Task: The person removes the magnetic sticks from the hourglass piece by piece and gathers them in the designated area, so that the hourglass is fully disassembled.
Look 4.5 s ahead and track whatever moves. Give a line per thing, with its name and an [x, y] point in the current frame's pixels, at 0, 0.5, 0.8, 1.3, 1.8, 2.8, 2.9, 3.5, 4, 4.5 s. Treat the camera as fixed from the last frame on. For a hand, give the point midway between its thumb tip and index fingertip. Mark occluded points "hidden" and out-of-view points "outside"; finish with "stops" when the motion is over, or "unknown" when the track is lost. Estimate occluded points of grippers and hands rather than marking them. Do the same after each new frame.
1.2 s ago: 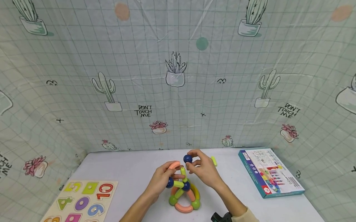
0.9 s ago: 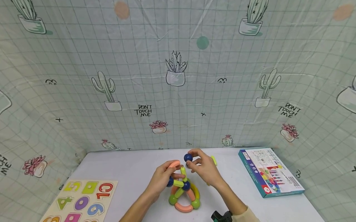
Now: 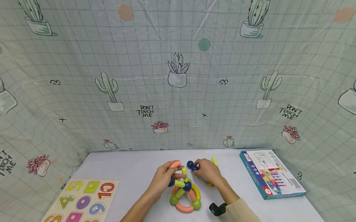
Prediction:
dark blue magnetic ball: [190, 165] [187, 162] [186, 161] stops
short lime green stick: [185, 174] [185, 174] [185, 174] [185, 174] [185, 175] [185, 175] [185, 175] [186, 175] [186, 174] [197, 167]
right hand: [195, 168] [193, 166] [193, 165] [192, 164] [192, 165] [185, 175] [185, 176] [187, 176] [187, 174] [196, 166]

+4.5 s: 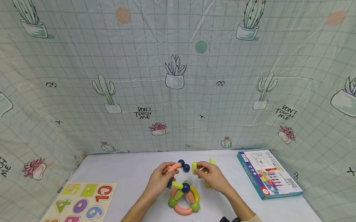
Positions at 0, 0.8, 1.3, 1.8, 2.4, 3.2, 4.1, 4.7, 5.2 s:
short lime green stick: [195, 168] [216, 159] [216, 161] [215, 163] [211, 163] hidden hidden hidden hidden
curved pink stick: [174, 167] [174, 167] [175, 167] [175, 166] [176, 167] [180, 167] [185, 170] [188, 172] [199, 169]
dark blue magnetic ball: [170, 184] [170, 184] [169, 183] [171, 183] [171, 183] [174, 180] [172, 173] [170, 171] [171, 170]
right hand: [194, 167] [217, 157] [217, 159] [216, 159] [213, 160] [196, 155] [189, 168] [191, 172] [202, 168]

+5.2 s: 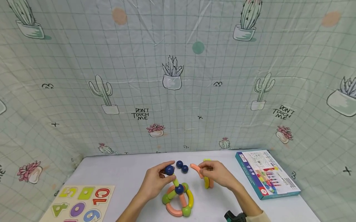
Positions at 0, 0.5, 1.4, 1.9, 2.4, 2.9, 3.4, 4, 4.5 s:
curved pink stick: [197, 169] [217, 175] [215, 179] stops
dark blue magnetic ball: [169, 170] [170, 170] [170, 170] [172, 169] [173, 169] [176, 170] [179, 170] [182, 170] [188, 162]
left hand: [177, 168] [177, 167] [178, 166] [178, 167] [178, 167] [178, 165] [184, 175] [186, 183] [186, 182]
right hand: [200, 169] [219, 175] [216, 177] [216, 177] [216, 171] [186, 166] [178, 168] [181, 168] [186, 161]

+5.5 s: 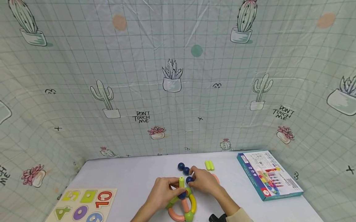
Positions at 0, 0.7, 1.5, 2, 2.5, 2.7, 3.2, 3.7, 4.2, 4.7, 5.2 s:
dark blue magnetic ball: [190, 180] [187, 175] [186, 173] [185, 173] stops
short lime green stick: [182, 183] [182, 182] [181, 183] [181, 183] [181, 183] [181, 184] [181, 185] [180, 188] [178, 190] [177, 189] [178, 177]
left hand: [186, 185] [186, 185] [186, 185] [186, 185] [186, 188] [186, 191] stops
right hand: [190, 179] [188, 175] [189, 172] [189, 174] [184, 176] [184, 182] [182, 187] [181, 190] [179, 191] [179, 189] [179, 178]

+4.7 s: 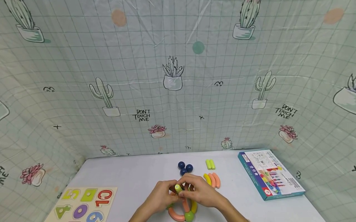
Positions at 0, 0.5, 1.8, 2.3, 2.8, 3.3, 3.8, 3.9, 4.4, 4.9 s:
short lime green stick: [178, 189] [179, 177] [218, 160] [216, 163] stops
right hand: [179, 189] [179, 178] [218, 159] [219, 160] [218, 160] [218, 161] [210, 158] [204, 160] [182, 191] [181, 194]

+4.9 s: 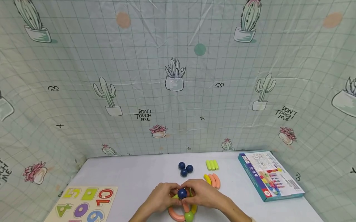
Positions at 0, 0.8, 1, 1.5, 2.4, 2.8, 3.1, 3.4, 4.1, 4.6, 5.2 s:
dark blue magnetic ball: [182, 194] [182, 194] [182, 194] [182, 194] [182, 194] [182, 194] [182, 194] [182, 195] [180, 195] [190, 180] [191, 178]
right hand: [182, 194] [181, 194] [181, 194] [181, 194] [181, 194] [181, 194] [181, 194] [181, 195] [180, 193] [190, 180] [192, 178]

